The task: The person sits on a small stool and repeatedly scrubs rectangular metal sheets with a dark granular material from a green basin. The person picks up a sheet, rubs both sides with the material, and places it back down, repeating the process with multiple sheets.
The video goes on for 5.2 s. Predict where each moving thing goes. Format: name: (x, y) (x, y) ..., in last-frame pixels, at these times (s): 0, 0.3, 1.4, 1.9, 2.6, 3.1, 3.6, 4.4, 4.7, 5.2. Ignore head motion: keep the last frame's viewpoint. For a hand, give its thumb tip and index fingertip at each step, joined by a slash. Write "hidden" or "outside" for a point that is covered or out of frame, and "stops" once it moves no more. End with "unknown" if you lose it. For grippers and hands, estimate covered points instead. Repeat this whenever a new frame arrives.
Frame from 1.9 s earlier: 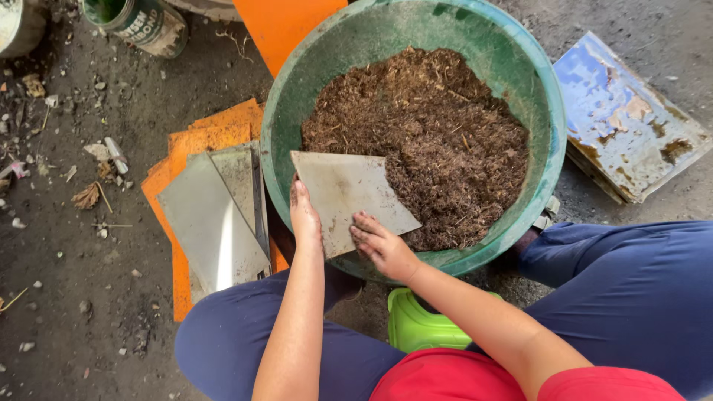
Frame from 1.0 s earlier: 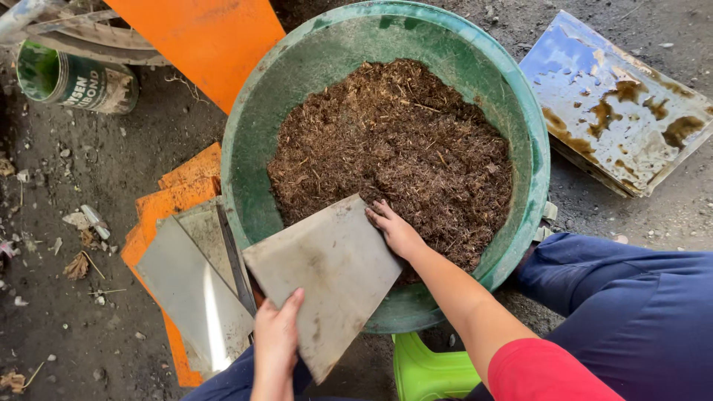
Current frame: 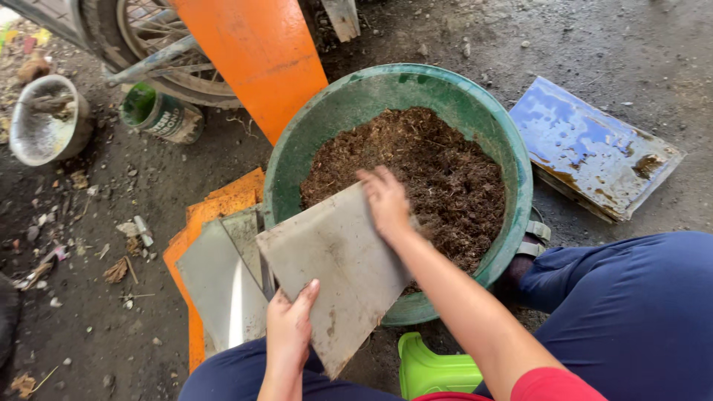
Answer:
grey rectangular metal sheet: (334, 271) (284, 267) (229, 307) (232, 281) stops
grease-stained rectangular metal sheet: (593, 145) (593, 145) (593, 145) (593, 145) (591, 146) (613, 101) (475, 141) (240, 211) (205, 221) (237, 200)
left hand: (311, 283)/(310, 273) (239, 292)/(235, 278) (182, 319)/(174, 332) (235, 199)/(194, 181) (279, 212)/(247, 185) (299, 189)/(264, 163) (310, 175)/(289, 173) (217, 235)/(212, 233) (173, 243)/(172, 246) (205, 213)/(204, 212)
right hand: (364, 183)/(356, 176) (410, 183)/(413, 171) (439, 202)/(436, 185) (597, 172)/(603, 168) (646, 200)/(636, 208) outside unknown

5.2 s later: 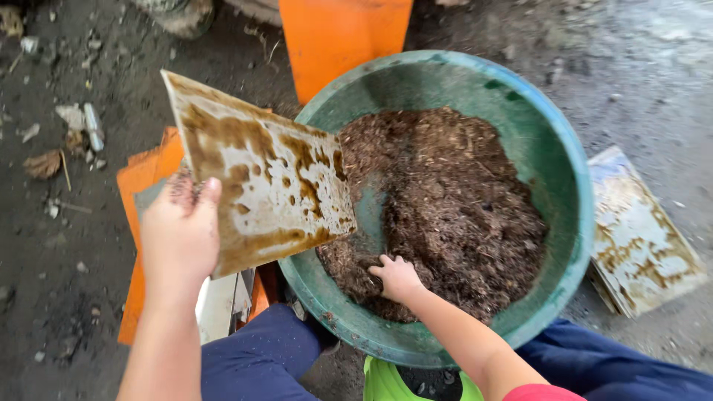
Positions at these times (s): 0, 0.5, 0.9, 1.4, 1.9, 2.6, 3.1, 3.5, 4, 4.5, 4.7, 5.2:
grease-stained rectangular metal sheet: (265, 178) (387, 230) (399, 252) (385, 253) (386, 250) (376, 239) (401, 242) (412, 240) (382, 226) (388, 225) (387, 226) (384, 229)
left hand: (214, 179)/(209, 172) (346, 216)/(333, 205) (341, 228)/(333, 225) (339, 242)/(327, 234) (347, 247)/(339, 241) (332, 229)/(323, 221) (350, 232)/(345, 241) (365, 227)/(354, 203) (320, 203)/(313, 194) (308, 190)/(314, 188) (304, 196)/(328, 190) (335, 199)/(322, 193)
right hand: (384, 295)/(371, 269) (436, 217)/(453, 189) (368, 230)/(384, 209) (393, 218)/(397, 213) (401, 200)/(408, 195) (397, 225)/(415, 203) (383, 180)/(393, 157) (377, 223)/(380, 198) (407, 254)/(407, 242) (373, 211)/(368, 200) (351, 238)/(352, 224) (416, 250)/(418, 250)

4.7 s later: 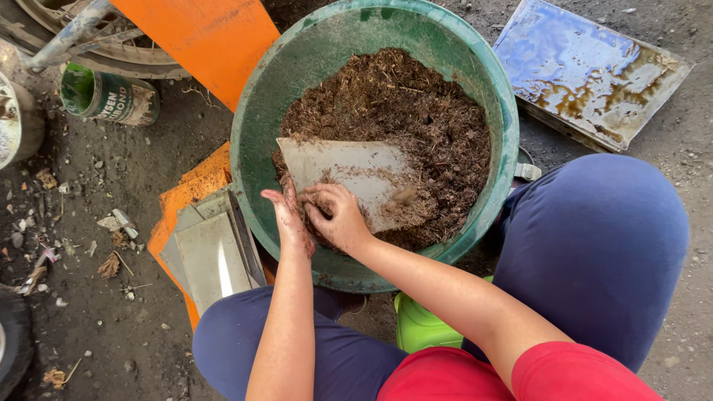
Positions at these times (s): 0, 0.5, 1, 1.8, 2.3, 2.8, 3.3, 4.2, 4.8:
grease-stained rectangular metal sheet: (345, 184) (344, 187) (340, 198) (256, 217) (216, 202) (251, 200) (296, 170) (343, 218) (356, 233)
left hand: (260, 193)/(293, 181) (288, 184)/(289, 185) (309, 209)/(304, 200) (195, 270)/(184, 252) (167, 254)/(156, 243) (206, 241)/(199, 231) (263, 215)/(260, 205) (307, 243)/(299, 228) (324, 282)/(319, 261)
right hand: (310, 207)/(307, 196) (394, 193)/(399, 192) (381, 181)/(381, 180) (369, 143)/(374, 134) (393, 259)/(378, 230) (396, 206)/(399, 189) (377, 157)/(382, 137) (328, 189)/(332, 178) (417, 149)/(421, 145)

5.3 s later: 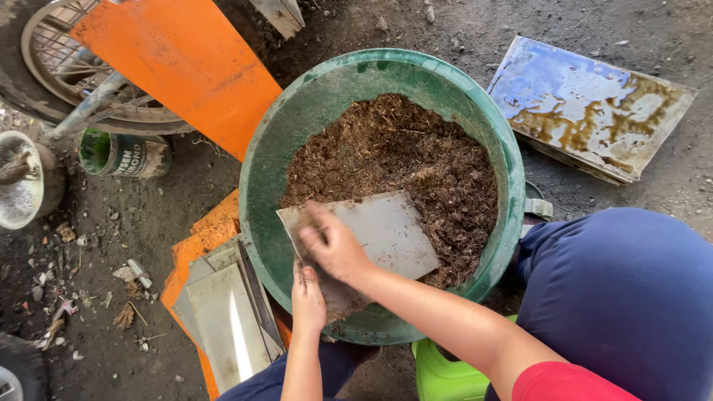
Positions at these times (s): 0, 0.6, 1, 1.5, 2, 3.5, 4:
grease-stained rectangular metal sheet: (362, 247) (365, 245) (351, 242) (352, 237) (351, 235) (341, 269) (273, 264)
left hand: (309, 266)/(303, 255) (319, 266)/(320, 262) (279, 254)/(291, 250) (252, 254)/(286, 232) (252, 262)/(283, 236) (300, 288)/(287, 285) (221, 308)/(216, 299)
right hand: (308, 229)/(316, 199) (308, 213)/(315, 193) (362, 240)/(366, 214) (306, 264)/(309, 238) (341, 266)/(334, 239) (414, 225)/(408, 202) (422, 271)/(414, 249)

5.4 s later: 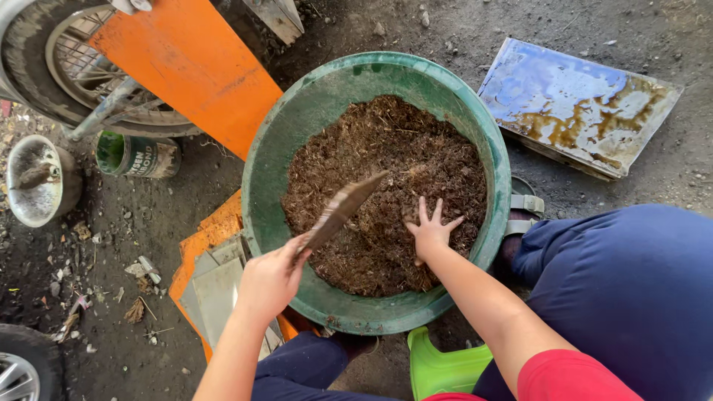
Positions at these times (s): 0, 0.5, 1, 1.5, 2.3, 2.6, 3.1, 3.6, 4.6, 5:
grease-stained rectangular metal sheet: (338, 214) (319, 211) (316, 221) (358, 228) (352, 237) (347, 239) (343, 248) (354, 245) (367, 237) (363, 221)
left hand: (303, 257)/(301, 238) (270, 231)/(257, 209) (272, 247)/(272, 229) (303, 258)/(295, 244) (300, 260)/(301, 256) (310, 259)/(302, 247) (330, 271)/(310, 255) (334, 272)/(313, 258) (311, 260)/(314, 240) (326, 240)/(328, 225)
right hand: (420, 258)/(408, 221) (425, 231)/(410, 218) (405, 212)/(408, 180) (317, 258)/(318, 229) (336, 269)/(343, 251) (390, 245)/(406, 237) (364, 199)/(368, 192) (328, 210)/(328, 194) (417, 232)/(425, 218) (363, 253)/(363, 231)

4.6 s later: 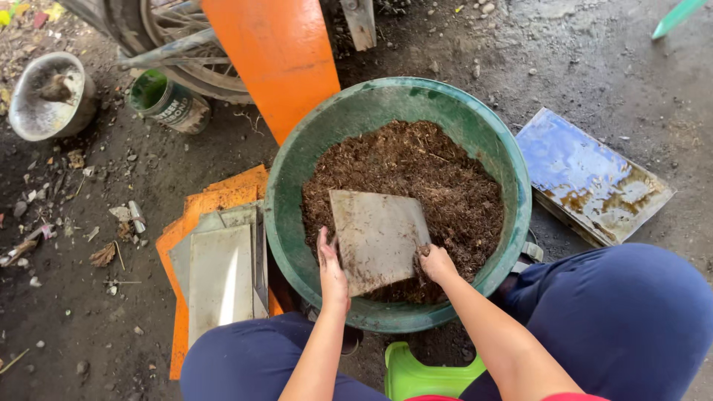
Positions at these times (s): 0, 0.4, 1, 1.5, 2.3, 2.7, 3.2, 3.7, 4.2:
grease-stained rectangular metal sheet: (379, 239) (380, 224) (389, 223) (385, 224) (384, 235) (380, 230) (369, 234) (357, 254) (333, 256)
left hand: (323, 244)/(326, 229) (341, 231)/(344, 219) (350, 232)/(355, 220) (351, 232)/(353, 219) (347, 241)/(351, 229) (340, 239)/(341, 228) (327, 237)/(331, 224) (321, 266)/(314, 259) (297, 278)/(293, 273)
right hand: (417, 253)/(426, 243) (373, 253)/(375, 233) (355, 202)/(356, 185) (373, 238)/(372, 222) (356, 212)/(357, 195) (350, 239)/(356, 222) (375, 260)/(378, 246) (396, 262)/(403, 241) (412, 275)/(423, 250)

